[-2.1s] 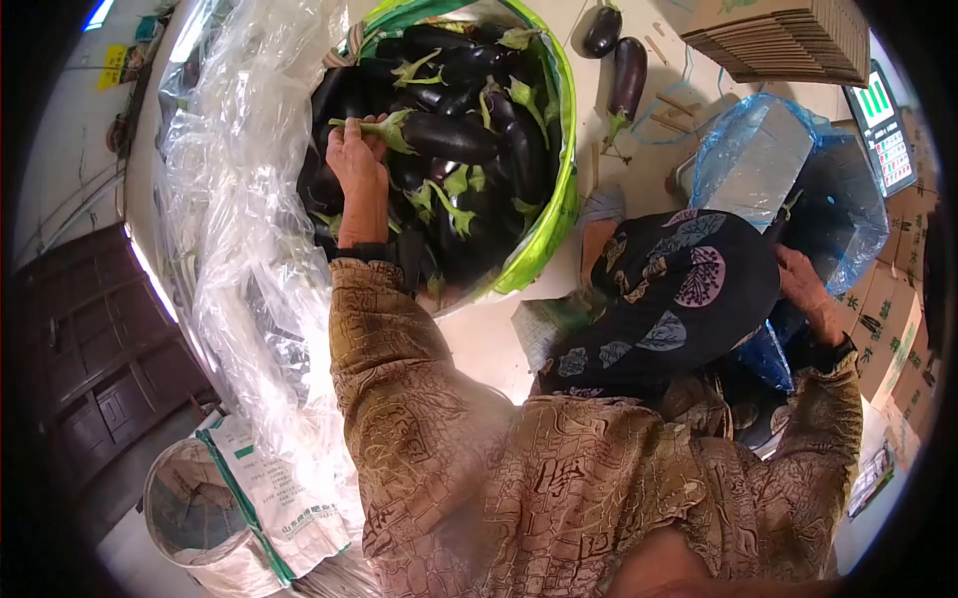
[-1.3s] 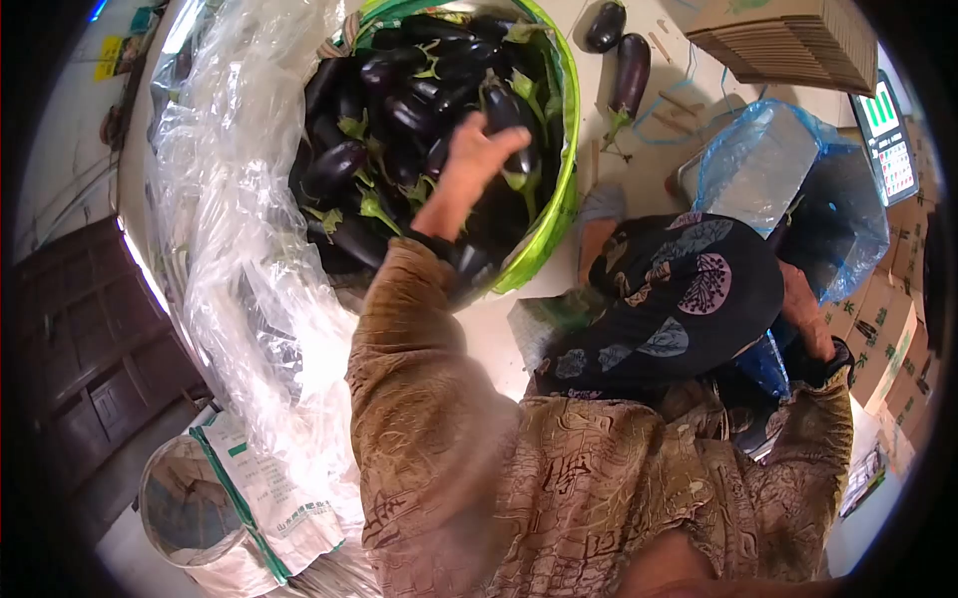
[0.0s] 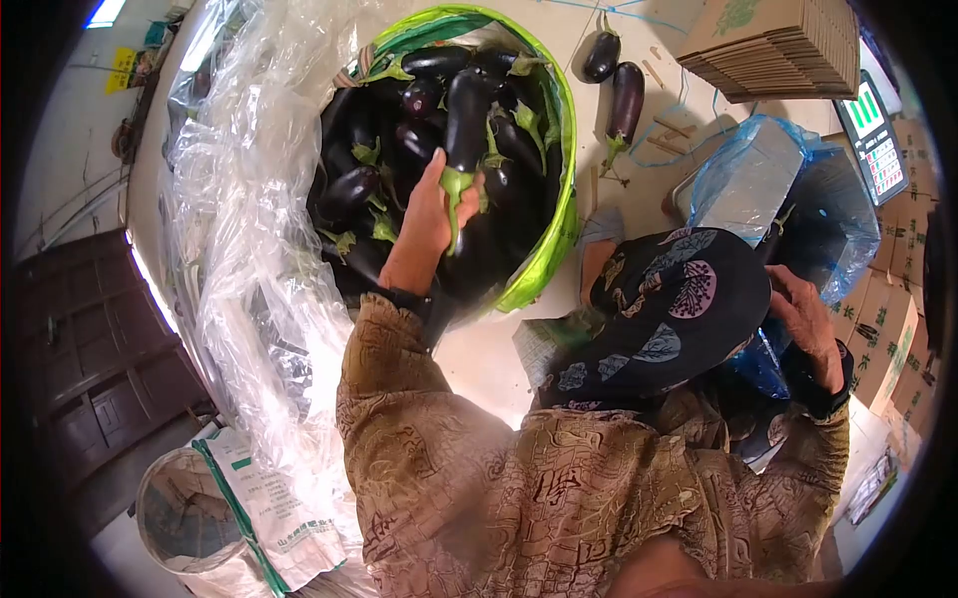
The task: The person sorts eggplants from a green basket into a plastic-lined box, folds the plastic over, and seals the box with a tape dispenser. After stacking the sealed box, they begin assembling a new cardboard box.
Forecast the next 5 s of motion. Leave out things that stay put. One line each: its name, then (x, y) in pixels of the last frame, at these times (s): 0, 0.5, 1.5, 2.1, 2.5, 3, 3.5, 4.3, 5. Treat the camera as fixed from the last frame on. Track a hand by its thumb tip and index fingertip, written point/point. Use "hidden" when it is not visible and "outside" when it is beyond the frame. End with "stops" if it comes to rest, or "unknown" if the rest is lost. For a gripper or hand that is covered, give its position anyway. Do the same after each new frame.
dark eggplant with green stem: (467, 120) (490, 53) stops
long purple eggplant: hidden (510, 205) (652, 113) (835, 213) (826, 168) (803, 145) (840, 193) (723, 61) (656, 118)
left hand: (437, 151)/(471, 165) (502, 151)/(485, 144) (502, 74)/(508, 51) (800, 260)/(868, 220) (821, 218)/(812, 165) (810, 152)/(798, 151) (829, 288)/(838, 198) (747, 135)/(728, 87) (665, 164)/(642, 126)
right hand: (767, 292)/(762, 273) (763, 297)/(756, 279) (829, 262)/(797, 197) (910, 253)/(883, 222) (898, 228)/(880, 184) (879, 190)/(853, 149) (904, 210)/(874, 162) (862, 253)/(834, 232) (812, 253)/(797, 240)

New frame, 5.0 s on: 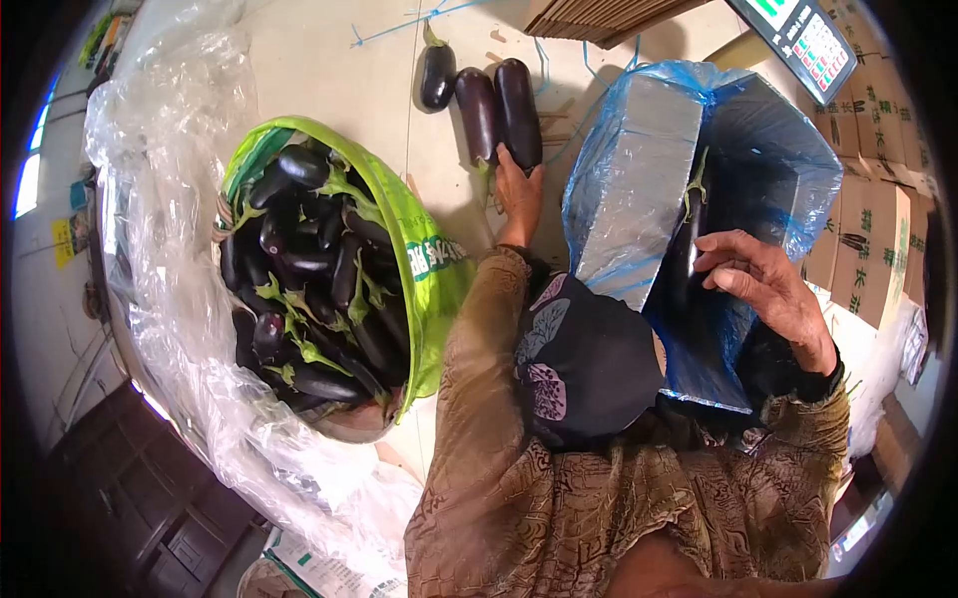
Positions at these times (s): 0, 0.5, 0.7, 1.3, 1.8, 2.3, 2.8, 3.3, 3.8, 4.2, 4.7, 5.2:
long purple eggplant: (518, 115) (516, 118) (520, 110) (761, 279) (718, 246) (718, 249) (750, 241) stops
thick purple eggplant with brownish stem: hidden hidden hidden hidden hidden hidden hidden (389, 241) (386, 235) (383, 265) (256, 372) (741, 278)
left hand: (542, 168)/(499, 141) (532, 186)/(496, 166) (543, 160)/(514, 147) (672, 365)/(659, 345) (677, 301)/(688, 240) (689, 315)/(687, 260) (300, 327)/(298, 305) (355, 216)/(340, 214) (353, 205)/(346, 210) (358, 241)/(344, 235) (218, 463)/(192, 407) (567, 487)/(556, 365)
right hand: (721, 277)/(702, 249) (711, 284)/(695, 253) (734, 256)/(716, 228) (864, 257)/(848, 233) (844, 264)/(828, 241) (810, 294)/(811, 257) (713, 354)/(704, 319) (666, 347)/(655, 311) (658, 351)/(647, 315) (656, 354)/(649, 319) (651, 442)/(625, 354) (847, 272)/(793, 228)

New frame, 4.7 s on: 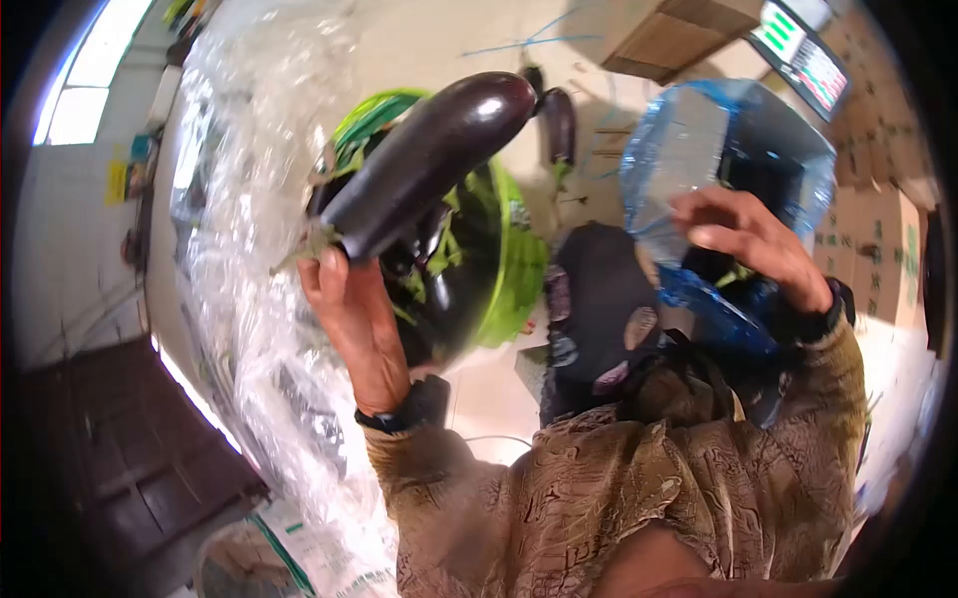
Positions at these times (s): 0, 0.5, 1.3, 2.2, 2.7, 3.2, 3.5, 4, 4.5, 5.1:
thick purple eggplant with brownish stem: (431, 161) (745, 163) (781, 167) (738, 181) (723, 184) stops
left hand: (333, 250)/(318, 216) (666, 217)/(646, 155) (747, 181)/(758, 190) (726, 166)/(728, 185) (729, 227)/(712, 195) (718, 244)/(735, 188) (756, 213)/(766, 176) (779, 231)/(790, 192) (741, 294)/(761, 228) (414, 298)/(412, 290)
right hand: (712, 243)/(683, 209) (812, 145)/(772, 130) (842, 159)/(809, 137) (814, 192)/(797, 185) (780, 253)/(777, 249) (777, 289)/(777, 266) (803, 281)/(801, 257) (797, 267)/(794, 238) (785, 260)/(778, 224) (755, 254)/(748, 233)

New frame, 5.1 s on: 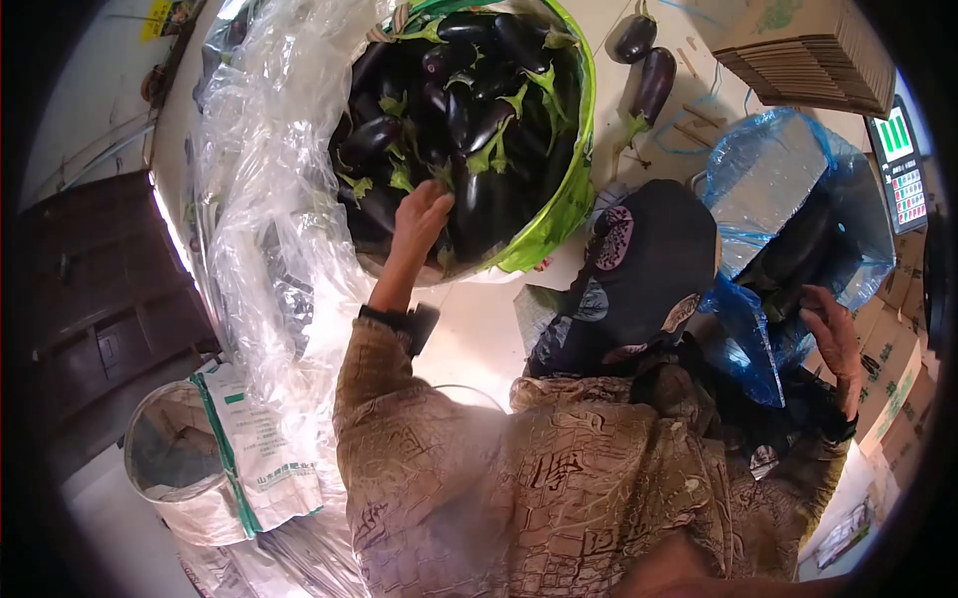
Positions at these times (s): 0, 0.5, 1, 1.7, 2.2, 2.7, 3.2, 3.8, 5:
dark eggplant with long green stem: (474, 209) (469, 205) (565, 81) (767, 252) (748, 244) (777, 220) stops
left hand: (446, 195)/(445, 186) (479, 178)/(466, 151) outside (806, 257)/(818, 200) (787, 243)/(796, 209) (823, 300)/(845, 275) (831, 287)/(850, 261) (829, 266)/(843, 241) (756, 361)/(790, 344)
right hand: (806, 313)/(806, 289) (803, 333)/(804, 306) (813, 338)/(818, 310) (798, 343)/(806, 319) (801, 339)/(811, 329) (812, 350)/(826, 320) (817, 339)/(825, 305) (808, 321)/(816, 290) (830, 406)/(827, 389)

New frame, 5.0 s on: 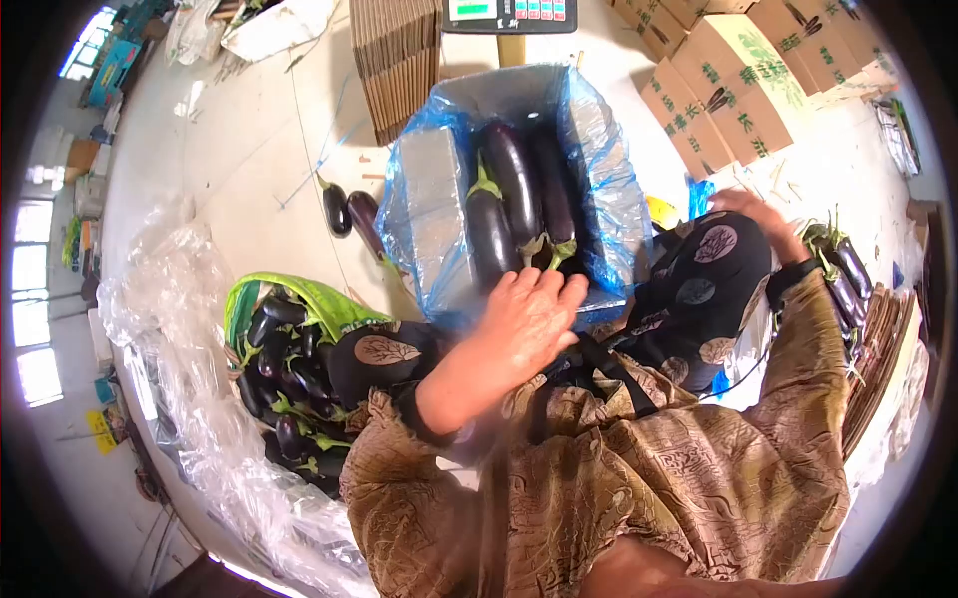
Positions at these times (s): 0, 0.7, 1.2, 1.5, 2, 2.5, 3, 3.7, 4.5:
blue plastic box liner: (513, 197) (513, 197) (513, 197) (513, 197) (513, 197) (513, 197) (509, 166) (530, 180) (536, 185)
left hand: (566, 336)/(578, 284) (580, 253)/(587, 241) (563, 351)/(559, 350) (575, 342)/(572, 338) (615, 326)/(631, 295) (360, 127)/(367, 129) (404, 84)/(404, 85) (421, 234)/(433, 218) (458, 226)/(447, 161)
right hand: (729, 204)/(714, 196) (731, 320)/(717, 306) (712, 273)/(703, 268) (717, 227)/(709, 226) (709, 204)/(702, 204) (646, 61)/(644, 71) (559, 63)/(552, 68) (656, 140)/(665, 144) (679, 129)/(685, 133)

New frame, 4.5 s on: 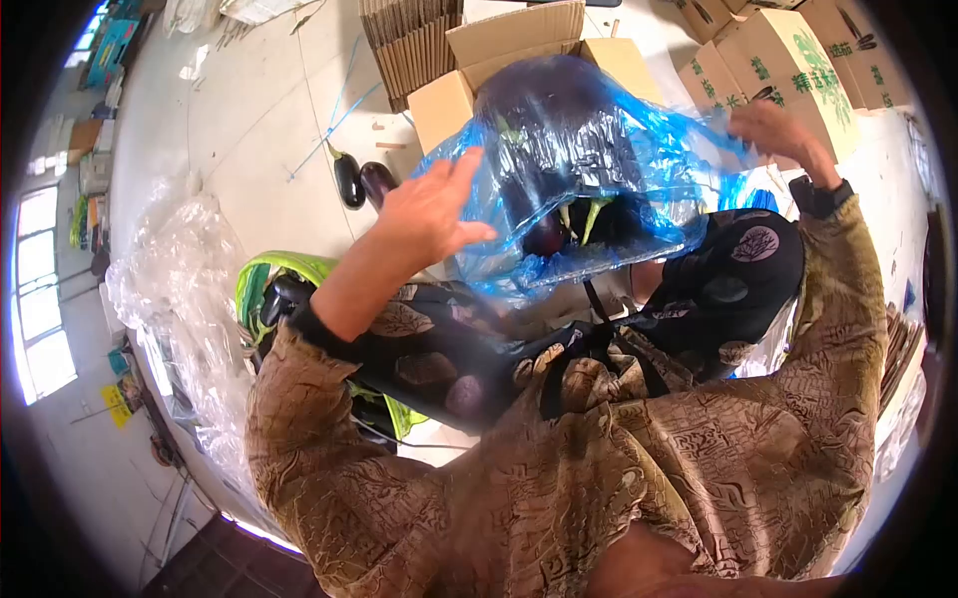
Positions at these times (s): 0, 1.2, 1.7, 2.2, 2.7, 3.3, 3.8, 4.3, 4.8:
large purple eggplant with green cap: hidden (386, 386) (394, 386) (304, 400) (342, 412) hidden hidden hidden hidden
small glossy eggplant: hidden (304, 380) (304, 380) (304, 380) (304, 380) (314, 363) (262, 385) (228, 406) (572, 275)
blue plastic box liner: (569, 176) (537, 153) stops
left hand: (483, 231)/(472, 155) (357, 400)/(363, 394) (389, 365)/(363, 368) (270, 397)/(271, 378) (331, 386)/(307, 378) (327, 356)/(304, 367) (288, 374)/(289, 352) (283, 400)/(251, 348) (458, 346)/(446, 278)
right hand: (728, 132)/(733, 135) (571, 200)/(574, 193) (509, 200)/(537, 190) (525, 159)/(533, 115) (508, 157)/(514, 130) (502, 166)/(503, 134) (510, 159)/(516, 123) (434, 279)/(425, 241) (577, 286)/(541, 217)

